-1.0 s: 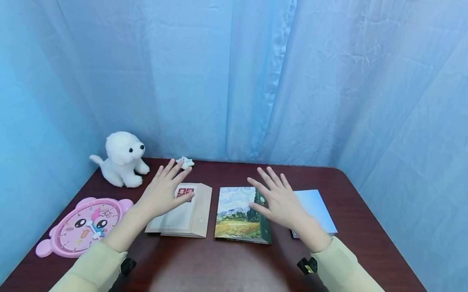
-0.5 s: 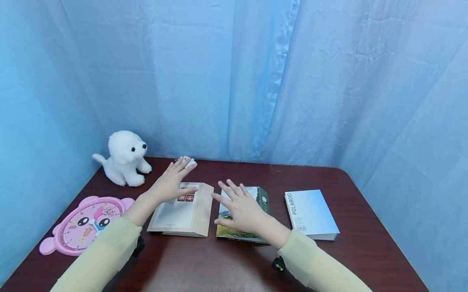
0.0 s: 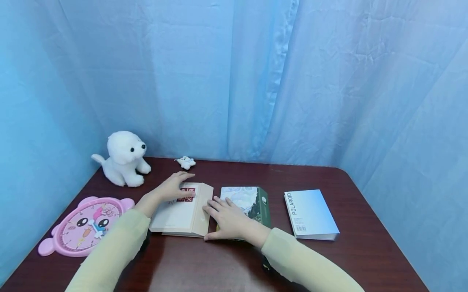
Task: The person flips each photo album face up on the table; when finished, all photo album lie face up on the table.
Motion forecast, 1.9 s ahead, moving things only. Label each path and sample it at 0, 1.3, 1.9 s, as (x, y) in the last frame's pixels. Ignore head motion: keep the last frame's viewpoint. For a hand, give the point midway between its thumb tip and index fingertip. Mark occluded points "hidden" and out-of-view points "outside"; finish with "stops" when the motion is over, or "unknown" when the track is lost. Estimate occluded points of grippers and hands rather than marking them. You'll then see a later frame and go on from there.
beige photo album with red Chinese characters: (182, 210) (187, 202) (190, 191)
left hand: (200, 183) (205, 172) (202, 159)
right hand: (208, 220) (207, 204) (207, 196)

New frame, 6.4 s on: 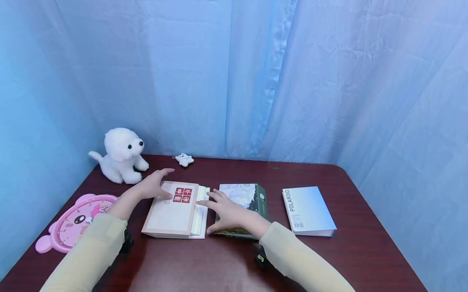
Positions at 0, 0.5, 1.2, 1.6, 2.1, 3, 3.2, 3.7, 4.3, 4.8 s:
green photo album with landscape painting cover: (241, 209) (241, 209) (241, 209) (241, 209) (240, 211) (244, 207) (244, 204) (245, 199) (246, 187) (250, 185)
left hand: (179, 181) (200, 175) (236, 185) (247, 186) (254, 189) (252, 185) (251, 181) (243, 171) (244, 158) (247, 155)
right hand: (206, 216) (224, 209) (252, 219) (261, 222) (262, 225) (265, 215) (264, 211) (264, 199) (262, 194) (258, 196)

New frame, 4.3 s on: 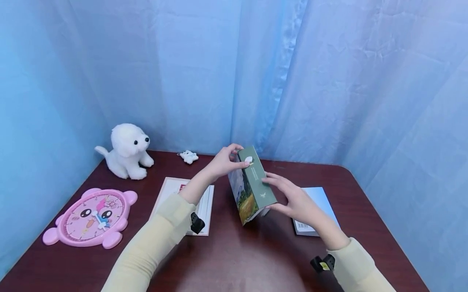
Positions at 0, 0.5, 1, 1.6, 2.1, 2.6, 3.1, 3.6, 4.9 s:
green photo album with landscape painting cover: (252, 186) (255, 184) (254, 185) (251, 185) (249, 185) (246, 188) (247, 195) (245, 202) (241, 207)
left hand: (250, 157) (253, 154) (251, 159) (244, 158) (239, 157) (237, 160) (241, 175) (240, 183) (235, 189)
right hand: (267, 194) (263, 196) (253, 200) (253, 201) (265, 191) (262, 194) (263, 198) (261, 204) (259, 211)

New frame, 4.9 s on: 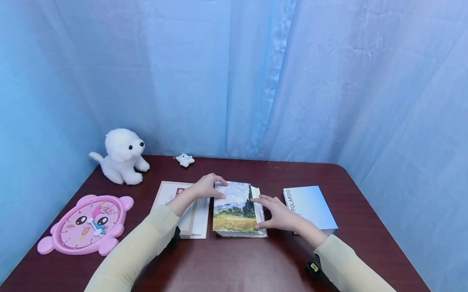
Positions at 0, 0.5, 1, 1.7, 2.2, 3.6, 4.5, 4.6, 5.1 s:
blue and white Polaroid photo album: (310, 209) (310, 209) (310, 209) (310, 209) (310, 209) (306, 204) (297, 201) (297, 202) (292, 202)
left hand: (231, 190) (237, 187) (259, 193) (289, 208) (296, 214) (295, 211) (291, 189) stops
right hand: (256, 212) (270, 201) (295, 194) (320, 197) (322, 200) (320, 189) (311, 191) (310, 193) (306, 197)

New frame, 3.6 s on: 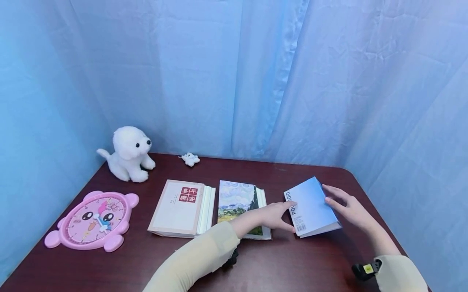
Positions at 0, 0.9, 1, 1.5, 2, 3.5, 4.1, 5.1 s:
blue and white Polaroid photo album: (312, 208) (304, 205) (303, 205) (298, 205) (297, 200) (301, 198) (304, 208) (303, 213)
left hand: (300, 215) (297, 192) (296, 190) (296, 189) (294, 187) (292, 190) (288, 201) (282, 210)
right hand: (327, 193) (318, 194) (317, 196) (312, 201) (310, 198) (315, 192) (316, 200) (312, 207)

